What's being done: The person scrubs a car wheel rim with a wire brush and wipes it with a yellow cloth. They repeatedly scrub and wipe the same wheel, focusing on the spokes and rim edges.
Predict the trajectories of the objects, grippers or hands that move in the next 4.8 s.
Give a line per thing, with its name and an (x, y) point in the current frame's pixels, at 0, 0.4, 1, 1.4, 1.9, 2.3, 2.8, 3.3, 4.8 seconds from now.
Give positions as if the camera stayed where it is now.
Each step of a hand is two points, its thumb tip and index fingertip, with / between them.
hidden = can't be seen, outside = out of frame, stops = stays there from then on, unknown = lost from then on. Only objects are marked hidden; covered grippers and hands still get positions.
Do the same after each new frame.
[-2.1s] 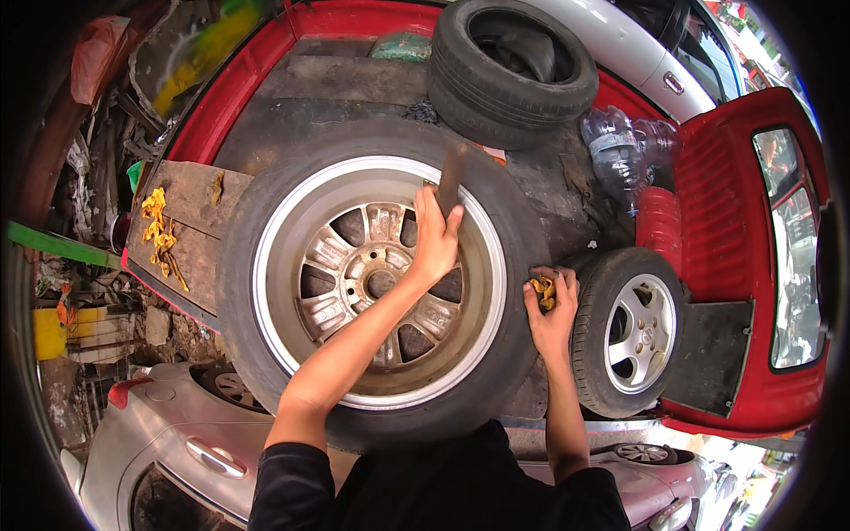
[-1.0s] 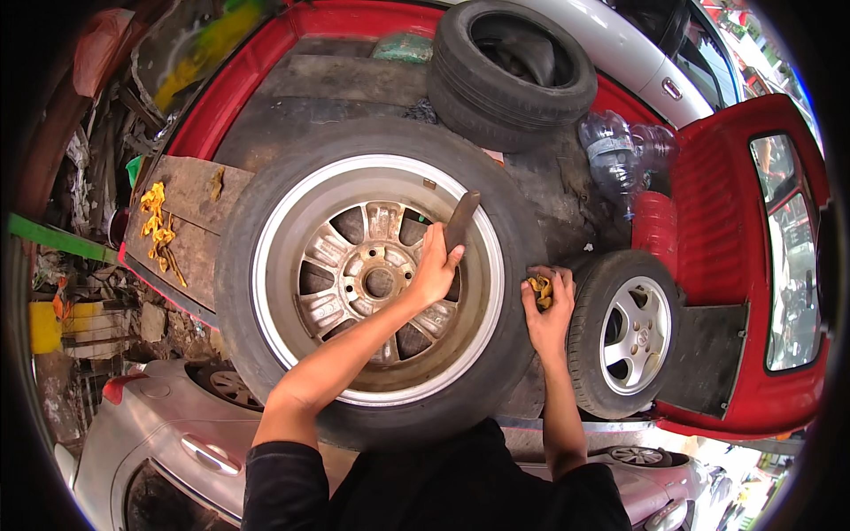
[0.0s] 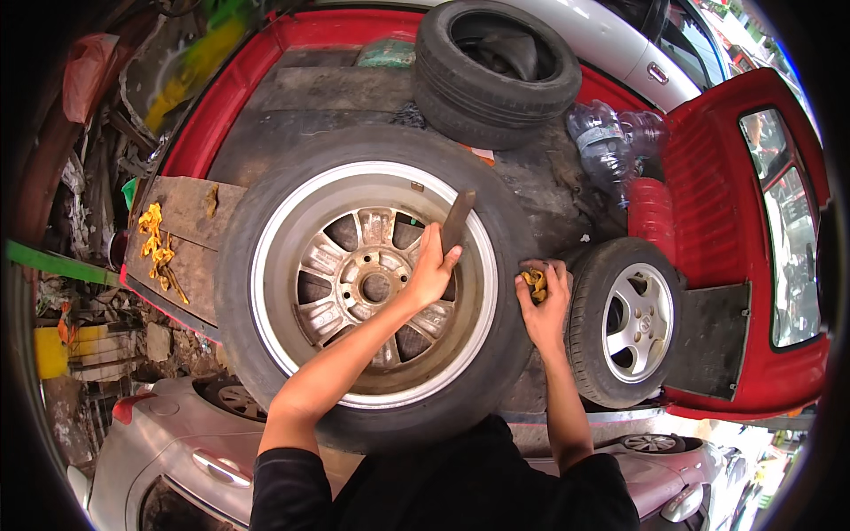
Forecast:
wooden-handled wire brush: (450, 232) (454, 226) (444, 235) (453, 223) (460, 235) (468, 289) (475, 276) (467, 239) (464, 257)
left hand: (467, 237)/(456, 218) (465, 242)/(455, 221) (463, 240)/(448, 217) (465, 237)/(452, 219) (466, 261)/(460, 239) (468, 313)/(449, 288) (478, 290)/(462, 278) (473, 249)/(458, 247) (468, 267)/(456, 258)

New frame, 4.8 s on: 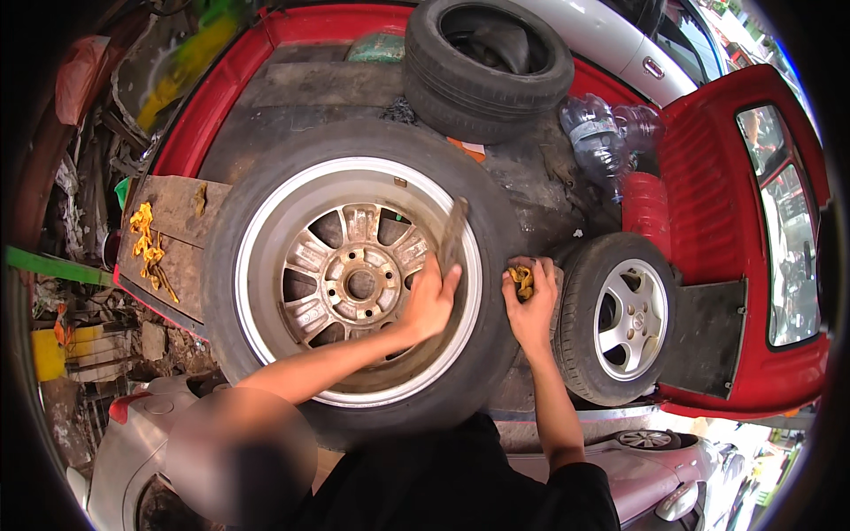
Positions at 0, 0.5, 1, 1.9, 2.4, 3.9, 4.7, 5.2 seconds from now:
wooden-handled wire brush: (449, 248) (453, 245) (451, 247) (455, 245) (463, 247) (438, 203) (456, 261) (442, 258)
left hand: (453, 259)/(442, 249) (458, 253)/(439, 236) (454, 257)/(440, 246) (460, 258)/(444, 256) (464, 253)/(450, 245) (448, 218)/(440, 220) (459, 282)/(443, 268) (450, 273)/(430, 256)

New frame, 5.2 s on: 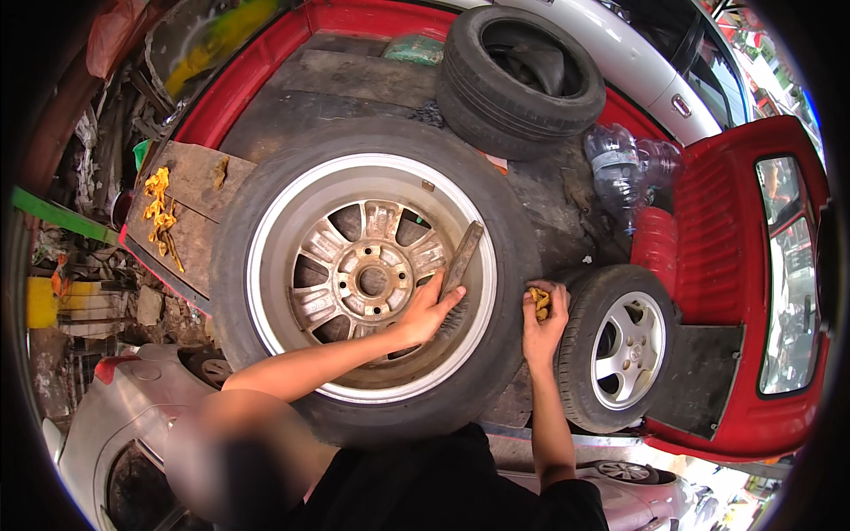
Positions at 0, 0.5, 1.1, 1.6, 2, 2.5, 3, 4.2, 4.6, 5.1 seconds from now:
wooden-handled wire brush: (456, 271) (426, 225) (459, 275) (464, 266) (449, 234) (458, 249) (458, 237) (453, 227) (448, 215) (455, 229)
left hand: (463, 287)/(443, 267) (434, 221)/(428, 220) (467, 293)/(460, 272) (466, 279)/(457, 261) (427, 224)/(446, 232) (436, 238)/(440, 249) (435, 229)/(437, 241) (428, 214)/(433, 225) (426, 208)/(432, 218) (427, 211)/(433, 227)

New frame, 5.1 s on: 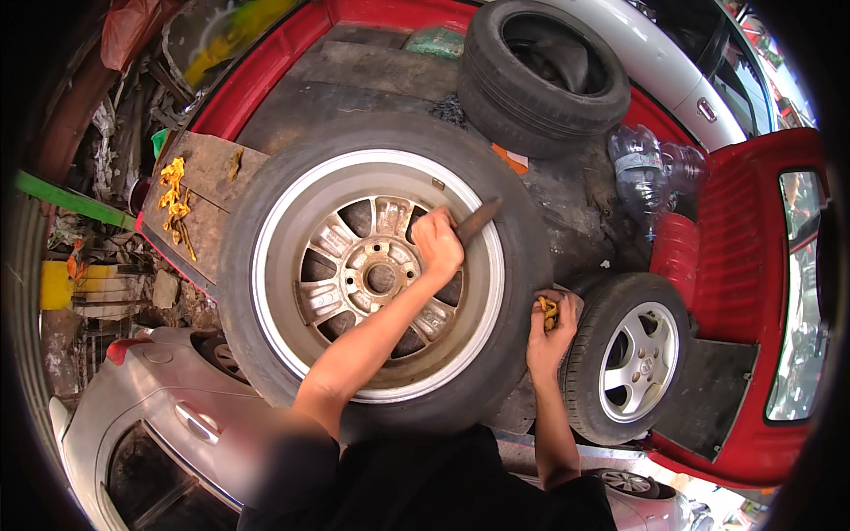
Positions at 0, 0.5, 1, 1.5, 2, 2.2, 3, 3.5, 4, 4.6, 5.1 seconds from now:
wooden-handled wire brush: (467, 228) (465, 207) (451, 219) (451, 203) (448, 213) (449, 198) (443, 198) (430, 201) (427, 187) (416, 197) (411, 182)
left hand: (438, 210)/(445, 225) (436, 205)/(445, 220) (429, 204)/(436, 219) (425, 199)/(435, 213) (423, 198)/(433, 210) (421, 197)/(433, 209) (416, 187)/(425, 199) (403, 186)/(415, 197) (398, 192)/(411, 201) (388, 188)/(402, 197) (382, 187)/(399, 193)

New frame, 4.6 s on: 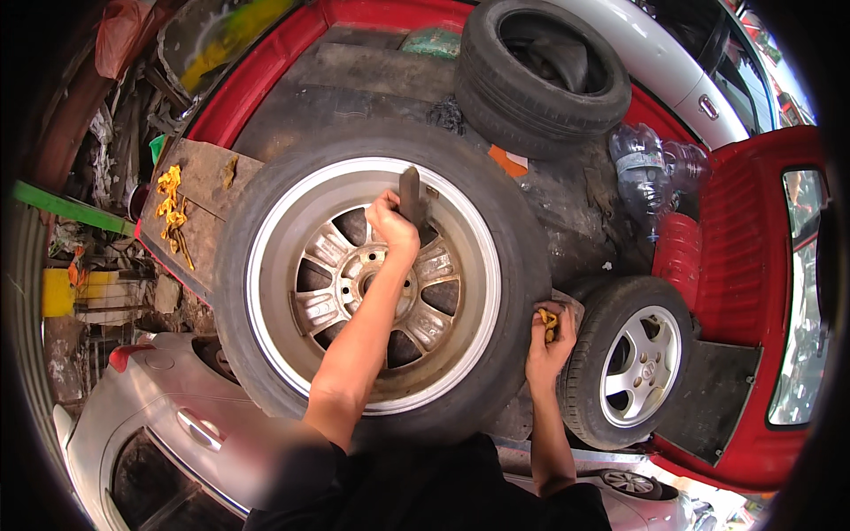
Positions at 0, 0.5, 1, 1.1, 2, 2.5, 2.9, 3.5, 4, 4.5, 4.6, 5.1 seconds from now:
wooden-handled wire brush: (412, 203) (407, 188) (408, 196) (404, 169) (439, 274) (429, 262) (449, 284) (449, 282) (426, 260) (437, 274) (439, 272) (431, 260)
left hand: (384, 195)/(398, 204) (378, 194)/(395, 199) (380, 194)/(396, 201) (377, 177)/(393, 184) (444, 269)/(429, 247) (439, 256)/(421, 239) (444, 268)/(425, 242) (443, 267)/(423, 244) (438, 254)/(417, 230) (443, 272)/(425, 249) stops

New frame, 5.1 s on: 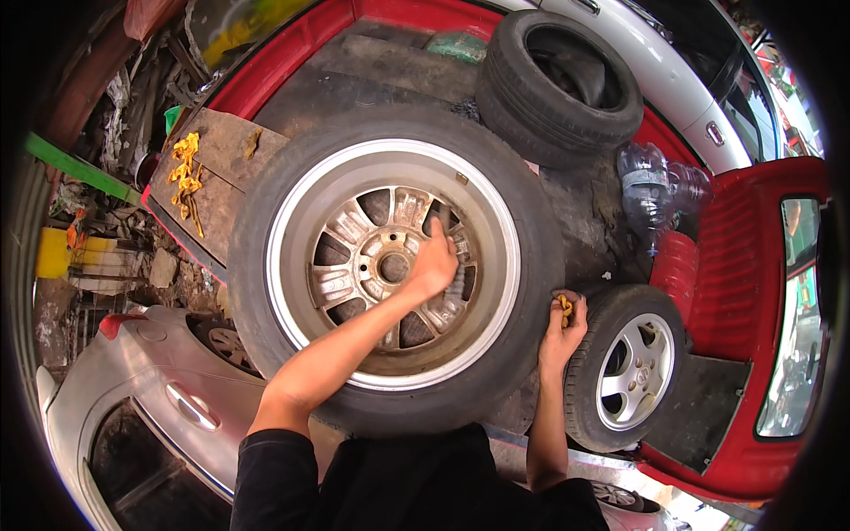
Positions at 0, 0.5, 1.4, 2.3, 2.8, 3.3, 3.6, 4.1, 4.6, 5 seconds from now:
wooden-handled wire brush: (448, 247) (456, 270) (428, 257) (447, 263) (440, 251) (430, 237) (433, 222) (402, 179) (432, 174) (416, 165)
left hand: (458, 256)/(439, 237) (465, 252)/(445, 228) (441, 271)/(440, 228) (450, 272)/(444, 229) (446, 266)/(441, 221) (447, 258)/(433, 211) (438, 231)/(426, 199) (408, 156)/(406, 161) (445, 156)/(433, 154) (430, 153)/(415, 143)

